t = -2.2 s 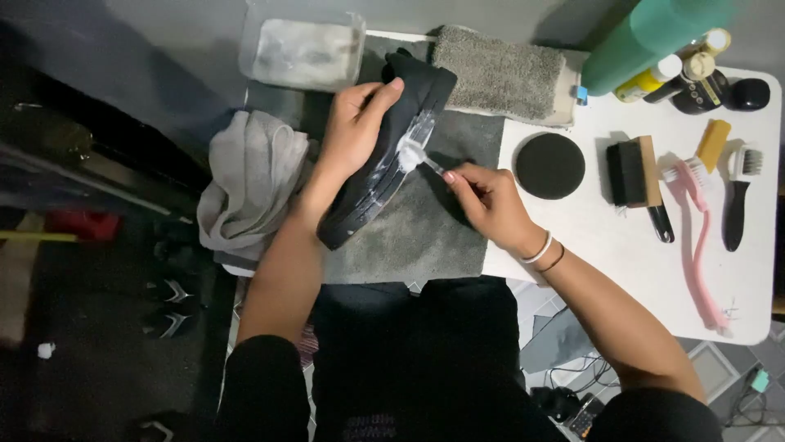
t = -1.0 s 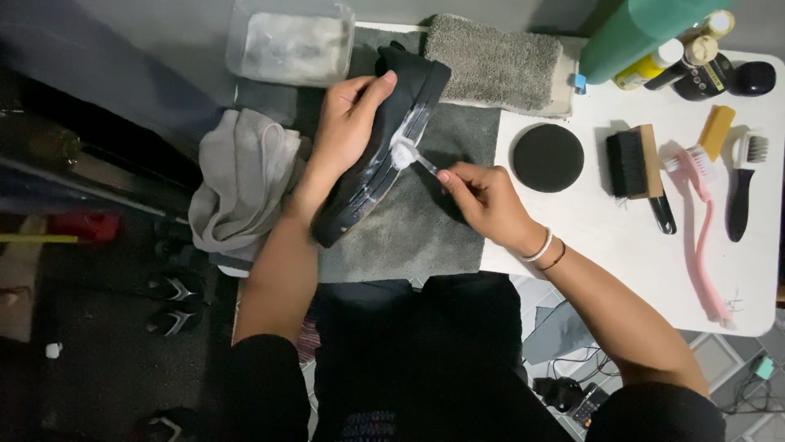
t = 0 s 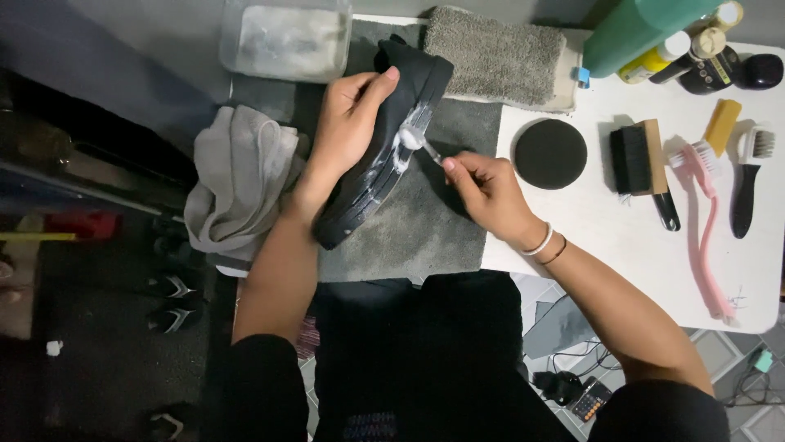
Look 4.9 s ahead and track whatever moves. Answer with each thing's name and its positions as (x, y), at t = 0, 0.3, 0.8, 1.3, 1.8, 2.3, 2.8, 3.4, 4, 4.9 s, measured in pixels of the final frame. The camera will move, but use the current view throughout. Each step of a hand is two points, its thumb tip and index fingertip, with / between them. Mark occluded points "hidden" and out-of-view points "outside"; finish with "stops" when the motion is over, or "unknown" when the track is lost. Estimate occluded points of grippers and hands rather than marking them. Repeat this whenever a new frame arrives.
small clear toothbrush: (435, 156) (429, 163) (424, 168) (424, 175) (447, 147) (444, 145) (423, 17) (372, 22) (354, 28) (342, 23)
right hand: (446, 165)/(454, 191) (443, 173)/(448, 199) (440, 177)/(452, 207) (441, 180)/(458, 211) (463, 158)/(468, 189) (458, 154)/(463, 185) (448, 20)/(460, 56) (392, 15)/(400, 14) (382, 21)/(374, 25) (375, 15)/(372, 22)

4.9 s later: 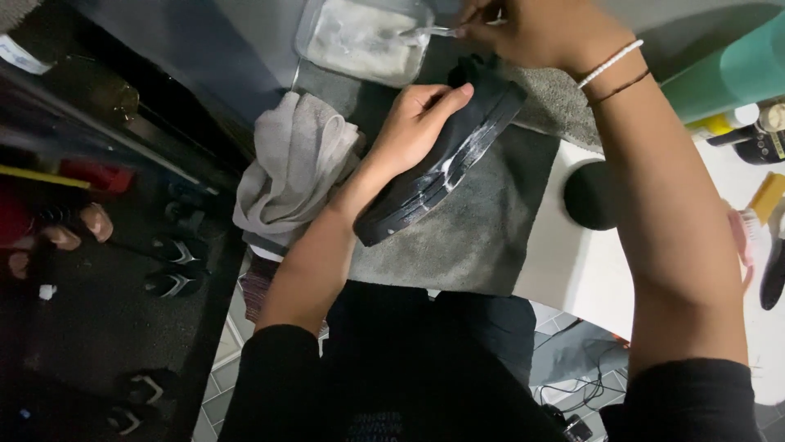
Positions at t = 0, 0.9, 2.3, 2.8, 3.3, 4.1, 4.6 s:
black sneaker: (446, 152) (445, 152) (431, 167) stops
small clear toothbrush: (430, 31) hidden (393, 37) (394, 37) (396, 44) (389, 30) (390, 37)

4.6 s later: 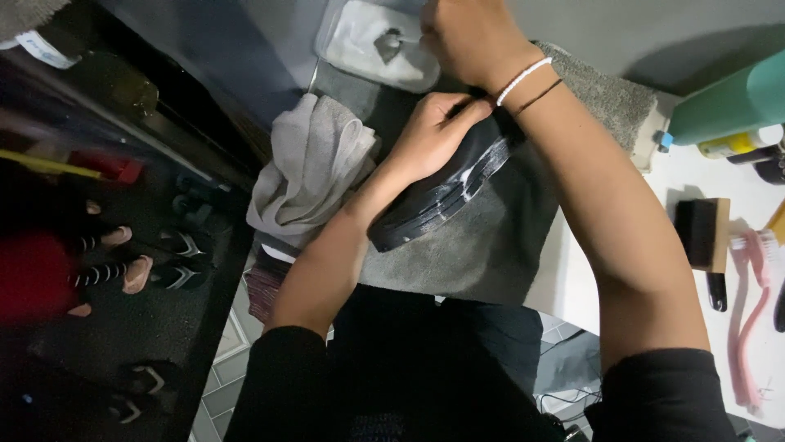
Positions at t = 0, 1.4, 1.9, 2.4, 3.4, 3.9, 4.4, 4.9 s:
black sneaker: (450, 176) (451, 174) (454, 172) (456, 170) (454, 161) (453, 160) (456, 164) (460, 162)
small clear toothbrush: (413, 39) (415, 21) (418, 13) (421, 5) (566, 91) (570, 181) (523, 189) (542, 168)
left hand: (487, 103)/(458, 124) (489, 101)/(468, 128) (491, 100)/(463, 125) (490, 99)/(463, 124) (481, 96)/(472, 128) (479, 93)/(477, 114) (478, 95)/(475, 120) (481, 98)/(474, 125)

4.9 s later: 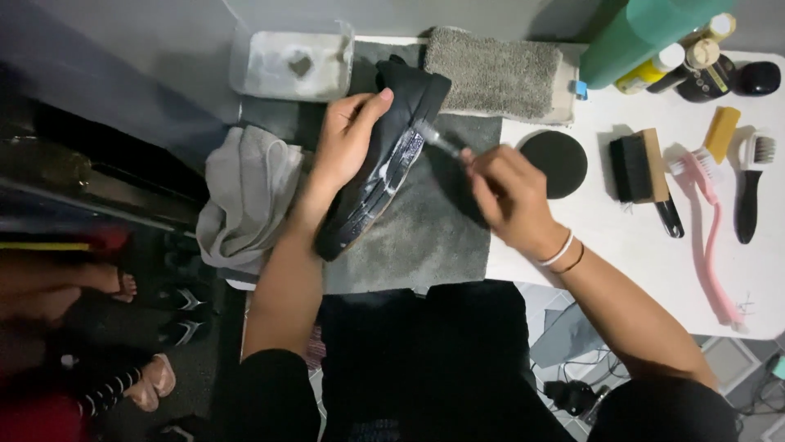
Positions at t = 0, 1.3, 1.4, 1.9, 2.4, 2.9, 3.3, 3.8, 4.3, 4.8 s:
small clear toothbrush: (450, 146) (438, 160) (442, 155) (443, 162) (436, 168) (448, 149) (451, 150) (447, 158) (444, 161) (453, 143)
right hand: (468, 169)/(465, 177) (458, 181)/(461, 191) (461, 174)/(464, 186) (458, 179)/(458, 188) (454, 186)/(456, 194) (470, 175)/(471, 184) (469, 172)/(472, 183) (463, 177)/(464, 188) (458, 178)/(457, 184) (472, 164)/(472, 174)

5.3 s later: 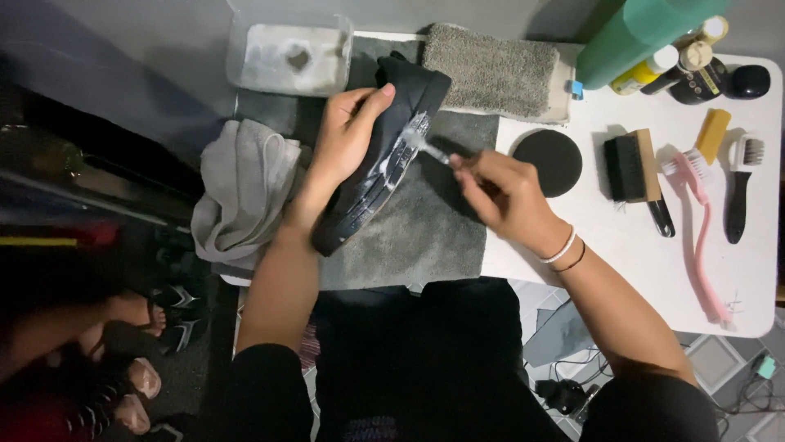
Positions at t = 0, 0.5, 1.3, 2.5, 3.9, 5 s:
left hand: (388, 91)/(386, 124) (388, 91)/(387, 122) (387, 88)/(358, 121) (385, 89)/(360, 124) (384, 88)/(354, 123) (381, 86)/(353, 121)
right hand: (454, 172)/(459, 189) (456, 171)/(457, 182) (453, 187)/(455, 192) (454, 186)/(455, 192) (456, 180)/(464, 192) (449, 187)/(461, 200)

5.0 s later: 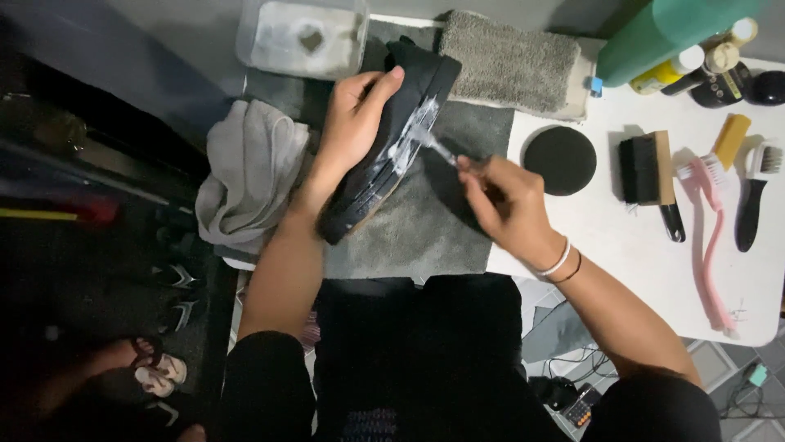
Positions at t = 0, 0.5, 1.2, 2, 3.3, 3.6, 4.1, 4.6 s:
small clear toothbrush: (446, 152) (435, 176) (445, 165) (454, 154) (452, 162) (440, 175) (457, 151) (449, 161)
right hand: (462, 181)/(473, 194) (451, 198)/(456, 206) (462, 186)/(457, 189) (466, 178)/(465, 183) (466, 184)/(465, 193) (455, 198)/(457, 201) (470, 175)/(478, 185) (462, 184)/(465, 190)

